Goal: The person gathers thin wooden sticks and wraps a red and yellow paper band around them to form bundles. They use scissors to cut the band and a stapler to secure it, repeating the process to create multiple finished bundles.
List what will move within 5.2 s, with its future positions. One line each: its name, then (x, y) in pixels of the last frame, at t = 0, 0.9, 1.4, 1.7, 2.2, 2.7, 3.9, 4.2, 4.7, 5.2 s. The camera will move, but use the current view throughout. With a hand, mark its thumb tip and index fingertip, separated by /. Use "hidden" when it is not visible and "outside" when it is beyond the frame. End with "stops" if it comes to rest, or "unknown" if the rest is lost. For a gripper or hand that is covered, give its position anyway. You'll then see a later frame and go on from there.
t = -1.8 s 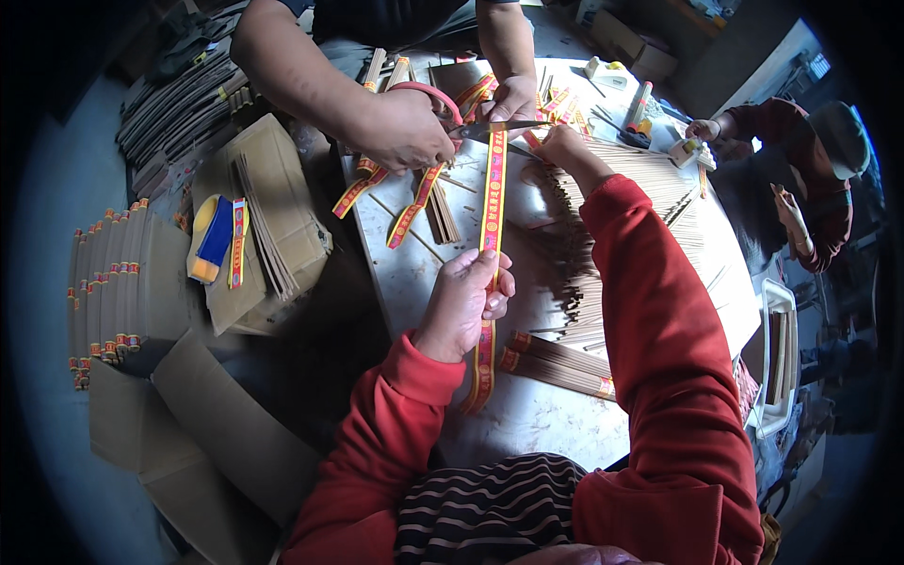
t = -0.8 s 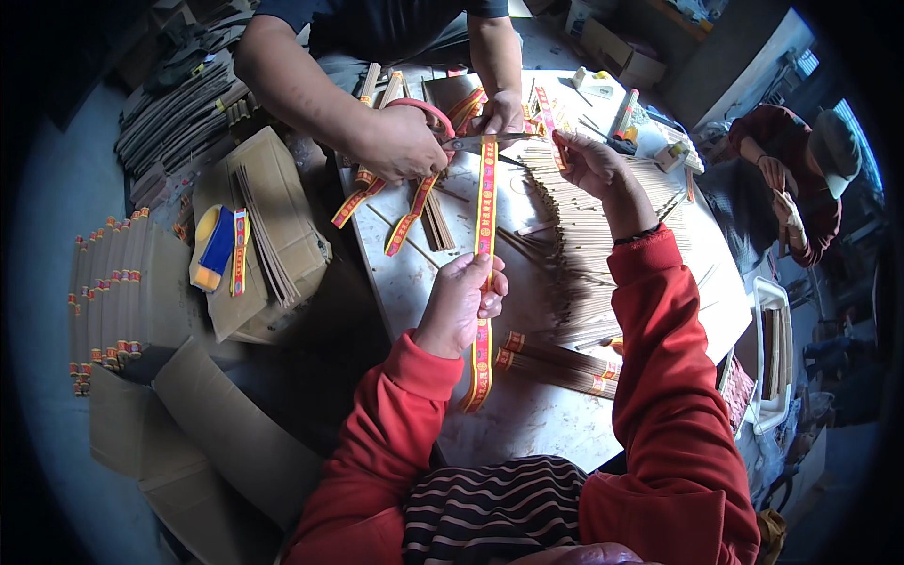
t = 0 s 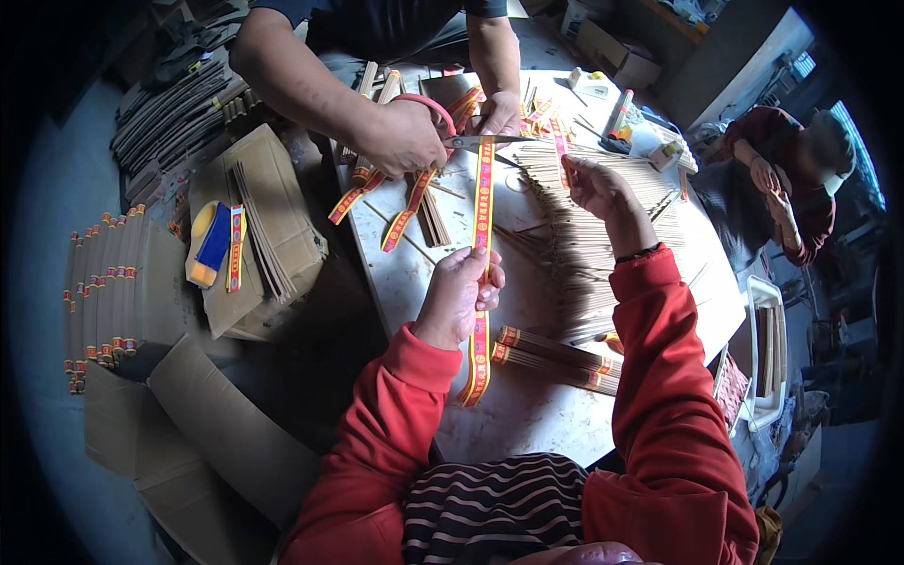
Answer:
red and yellow paper band strip: hidden (484, 267) (485, 299) (484, 302) (483, 311) hidden (483, 309) (485, 316) (489, 303) (491, 296)
short red and yellow paper band: (561, 150) (576, 154) (529, 177) (513, 207) (500, 222) (499, 225) (496, 225) (491, 228) (483, 234) (474, 240)
right hand: (571, 159)/(566, 162) (584, 160)/(579, 163) (537, 188)/(539, 195) (519, 217)/(523, 225) (503, 227)/(503, 237) (501, 230)/(504, 233) (514, 227)/(513, 230) (506, 246)/(499, 259) (498, 238)/(498, 247) (505, 244)/(495, 257)

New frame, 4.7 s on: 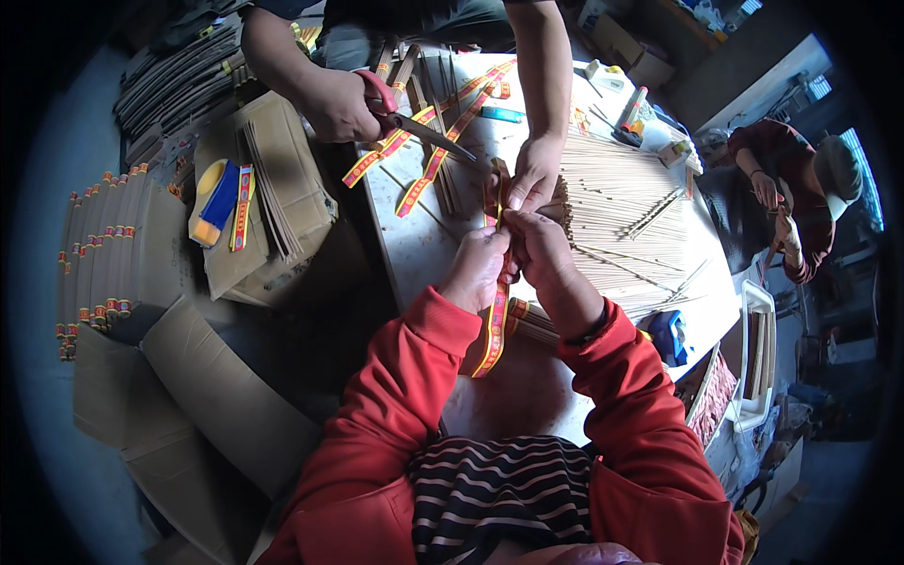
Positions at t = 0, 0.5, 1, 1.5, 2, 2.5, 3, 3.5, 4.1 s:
right hand: (512, 212)/(511, 221) (519, 218)/(508, 230) (517, 226)/(513, 238) stops

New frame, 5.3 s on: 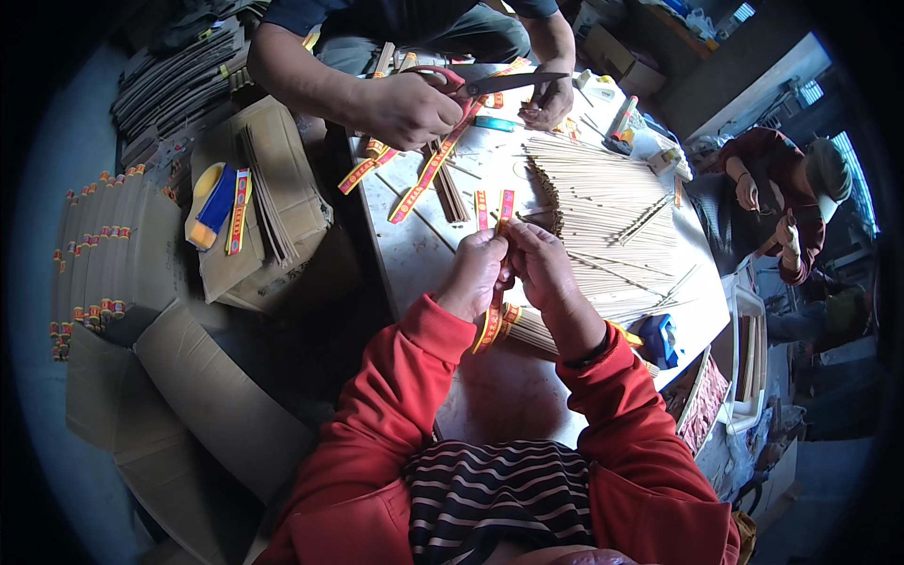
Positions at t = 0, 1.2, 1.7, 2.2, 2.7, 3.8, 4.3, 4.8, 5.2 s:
red and yellow paper band strip: (500, 268) (513, 204) stops
right hand: (515, 223)/(511, 237) (529, 177)/(518, 183) (521, 219)/(511, 222) (528, 227)/(523, 206) (512, 221)/(503, 231) stops

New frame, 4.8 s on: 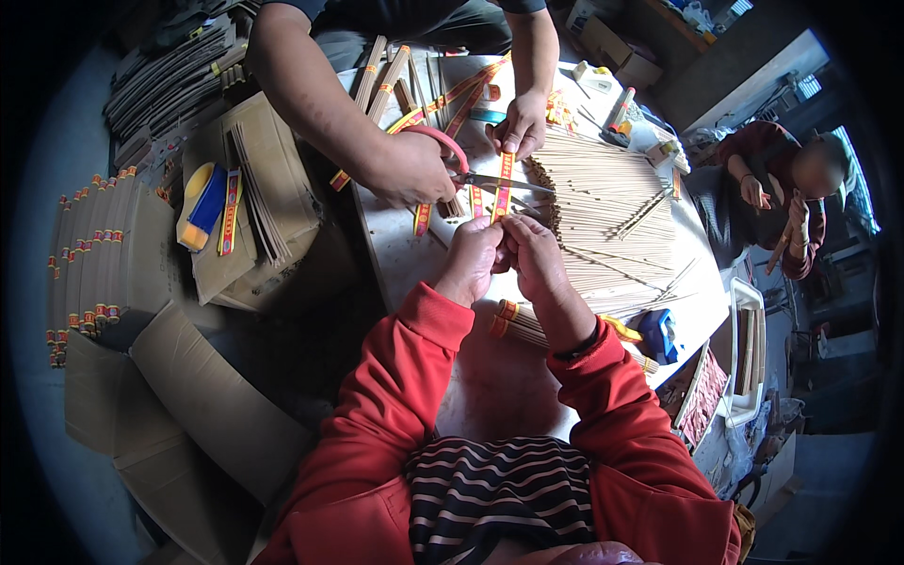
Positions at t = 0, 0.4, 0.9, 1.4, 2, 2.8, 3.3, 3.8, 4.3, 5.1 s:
red and yellow paper band strip: (503, 198) (503, 198) (504, 207) (512, 208) (544, 191) (553, 157) (522, 189) (476, 230) (466, 228) (443, 215)
left hand: (503, 226)/(510, 223) (505, 224)/(510, 223) (507, 226)/(512, 224) (510, 232)/(516, 235) (512, 240)/(518, 249) (507, 233)/(513, 242) (479, 196)/(485, 200) (481, 219)/(489, 206) (467, 204)/(477, 208) (441, 191)/(460, 194)
right hand: (508, 217)/(501, 226) (507, 216)/(500, 224) (509, 217)/(503, 225) (518, 212)/(512, 220) (562, 177)/(561, 185) (568, 146)/(566, 151) (521, 162)/(521, 172) (502, 158)/(500, 158) (539, 102)/(549, 111) (529, 112)/(548, 112)

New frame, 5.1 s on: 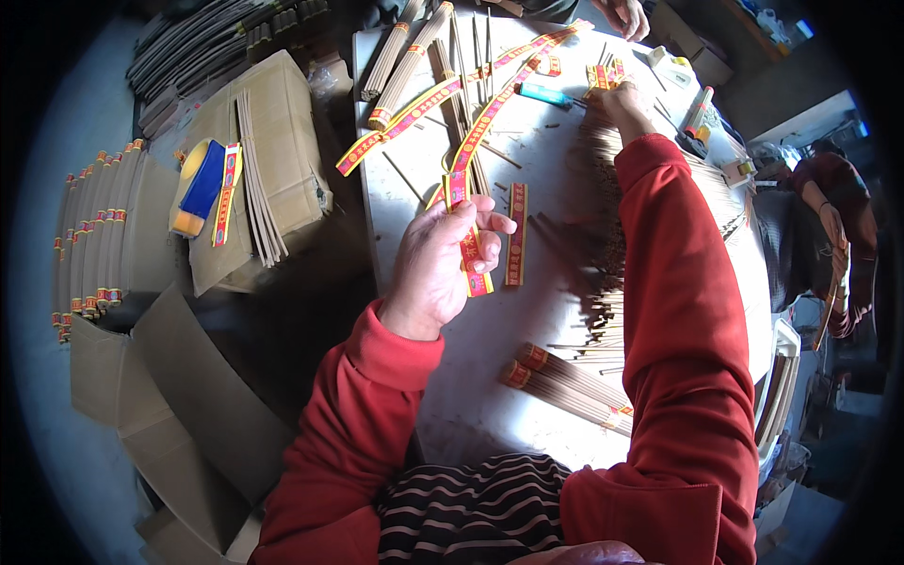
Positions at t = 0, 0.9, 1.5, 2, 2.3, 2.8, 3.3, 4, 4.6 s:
red and yellow paper band strip: (466, 233) (447, 223) (446, 220) (440, 223) (441, 224) (445, 208) (449, 208) (451, 219) (467, 233)
short red and yellow paper band: (600, 78) (463, 203) (460, 203) (451, 209) (449, 210) (463, 208) (464, 209) (584, 101) hidden
left hand: (466, 200)/(492, 205) (419, 180)/(464, 174) (422, 180)/(465, 174) (424, 181)/(460, 178) (428, 182)/(463, 179) (430, 182)/(469, 172) (421, 173)/(473, 172) (441, 190)/(462, 202) (449, 193)/(482, 198)
right hand: (593, 95)/(615, 98) (491, 228)/(498, 234) (483, 229)/(493, 244) (466, 231)/(481, 245) (464, 231)/(477, 241) (472, 228)/(486, 240) (477, 229)/(490, 242) (588, 120)/(592, 133) (554, 171)/(535, 193)

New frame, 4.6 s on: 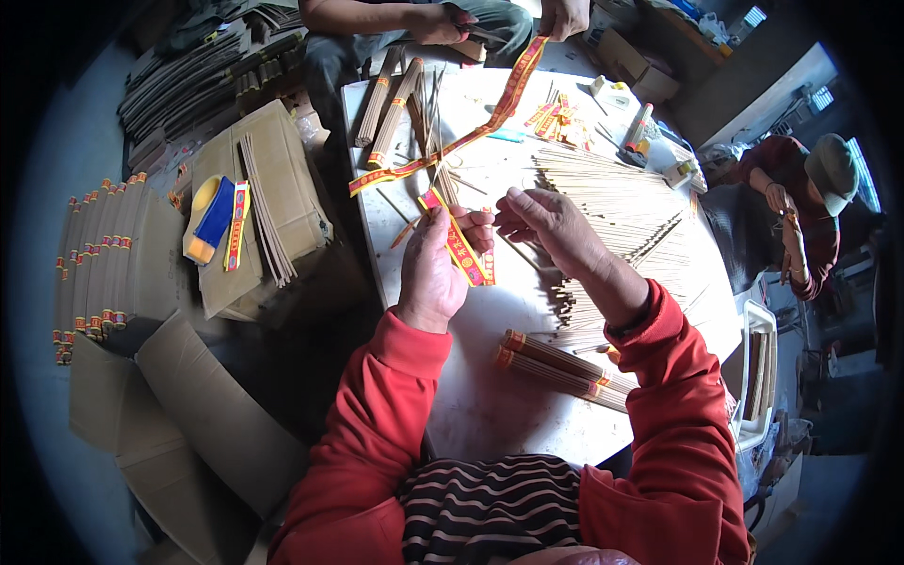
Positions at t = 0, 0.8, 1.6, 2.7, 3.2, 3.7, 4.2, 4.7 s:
red and yellow paper band strip: (455, 239) (688, 364) (624, 357) hidden hidden hidden hidden hidden
bunch of long red and yellow paper strips: (480, 131) (480, 131) (480, 131) (465, 151) (472, 143) (493, 149) (507, 193) (517, 207)
left hand: (440, 210)/(464, 212) (461, 222)/(482, 226) (464, 234)/(475, 233) (403, 206)/(411, 202) (413, 205)/(420, 200) (399, 199)/(405, 195) (466, 206)/(486, 221) (502, 215)/(517, 234)
right hand: (514, 189)/(502, 210) (687, 387)/(678, 391) (643, 380)/(642, 371) (466, 58)/(459, 75) (465, 60)/(457, 65) (479, 117)/(469, 125) (498, 210)/(483, 227) (504, 247)/(492, 267)

